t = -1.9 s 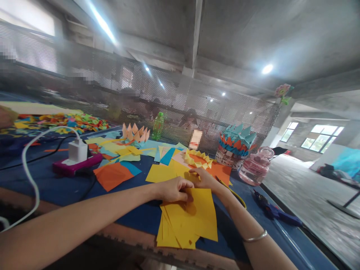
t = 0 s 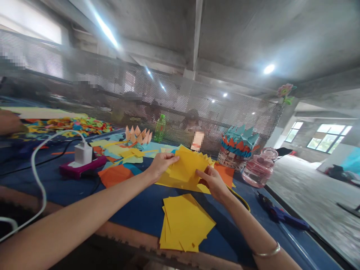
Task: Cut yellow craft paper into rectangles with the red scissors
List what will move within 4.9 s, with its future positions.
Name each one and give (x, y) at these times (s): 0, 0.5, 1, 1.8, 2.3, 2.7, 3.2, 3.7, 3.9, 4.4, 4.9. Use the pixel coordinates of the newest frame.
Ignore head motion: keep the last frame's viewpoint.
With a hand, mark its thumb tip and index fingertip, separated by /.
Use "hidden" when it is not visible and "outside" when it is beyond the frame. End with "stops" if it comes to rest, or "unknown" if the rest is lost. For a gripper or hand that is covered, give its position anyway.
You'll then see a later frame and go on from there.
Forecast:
left hand: (183, 158)/(182, 161) (181, 160)/(180, 162) (179, 158)/(178, 154) (179, 158)/(177, 153) (179, 159)/(179, 157) (180, 158)/(179, 157) (180, 159)/(178, 157) (184, 161)/(182, 160) (184, 162)/(182, 160) (181, 161)/(180, 161) (181, 160)/(179, 160)
right hand: (196, 170)/(195, 166) (196, 171)/(195, 170) (193, 172)/(190, 171) (192, 174)/(190, 174) (192, 174)/(190, 174) (192, 174)/(190, 174) (192, 173)/(188, 171) (194, 171)/(192, 171) (194, 171)/(192, 173) (195, 172)/(192, 171) (193, 173)/(191, 169)

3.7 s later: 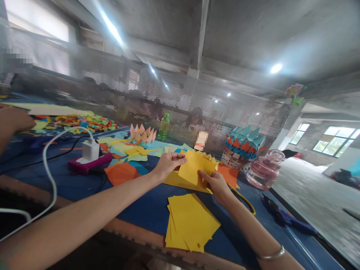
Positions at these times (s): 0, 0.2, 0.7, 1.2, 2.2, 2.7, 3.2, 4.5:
left hand: (189, 160)/(187, 159) (189, 161)/(187, 159) (187, 160)/(185, 160) (186, 159)/(184, 159) (186, 159)/(185, 160) (187, 158)/(185, 161) (187, 158)/(185, 162) (192, 178)/(192, 173)

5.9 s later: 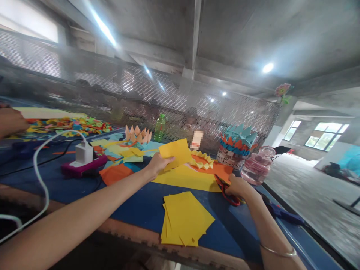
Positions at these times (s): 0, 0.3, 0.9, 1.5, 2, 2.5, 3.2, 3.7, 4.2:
red scissors: (226, 191) (224, 168) (199, 178) stops
right hand: (229, 191)/(230, 182) (217, 162)/(218, 159) (191, 174)/(192, 178) (189, 174)/(191, 179) (190, 174)/(190, 178) (190, 174)/(191, 179) (191, 173)/(192, 181) (189, 174)/(192, 180) (190, 176)/(195, 182)

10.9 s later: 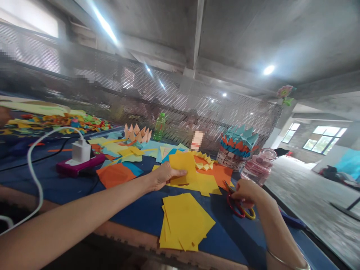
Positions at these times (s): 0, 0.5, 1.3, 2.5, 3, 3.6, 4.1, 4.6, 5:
yellow paper square: (182, 168) (186, 169) (206, 165) (212, 165) (212, 164) (216, 163) (230, 156) (205, 166) (191, 175)
small yellow paper sheet: (188, 181) (185, 187) (192, 189) (183, 217) stops
long yellow paper strip: (191, 186) (191, 186) (191, 186) (191, 186) (191, 186) (190, 181) (199, 156) (210, 179) (217, 179)
left hand: (190, 173)/(190, 169) (192, 181)/(193, 171) (188, 174)/(183, 178) (201, 188)/(201, 178) unknown
right hand: (234, 193)/(236, 194) (192, 177)/(190, 180) (210, 165)/(210, 171) (215, 170)/(215, 173) (216, 168)/(216, 171) (219, 167)/(219, 170) (230, 160)/(231, 167) (210, 166)/(213, 172) (197, 174)/(200, 179)

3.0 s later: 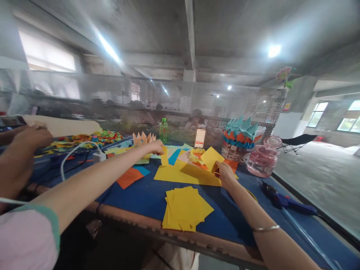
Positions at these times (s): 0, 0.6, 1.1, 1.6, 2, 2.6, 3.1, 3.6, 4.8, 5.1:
yellow paper square: (211, 158) (215, 157) (226, 148) (202, 161) (192, 170) (190, 169) (190, 169) (187, 164) (186, 168) (185, 169)
long yellow paper strip: (187, 175) (188, 175) (193, 151) (207, 172) (216, 172) (217, 173) (218, 174) (212, 168) (213, 153) (213, 155)
right hand: (215, 162)/(216, 164) (218, 160)/(218, 163) (226, 152)/(228, 159) (207, 160)/(211, 165) (197, 169)/(201, 173) (196, 166)/(199, 170) (195, 166)/(199, 170) (197, 163)/(202, 168) (190, 167)/(190, 171) (194, 162)/(192, 167)

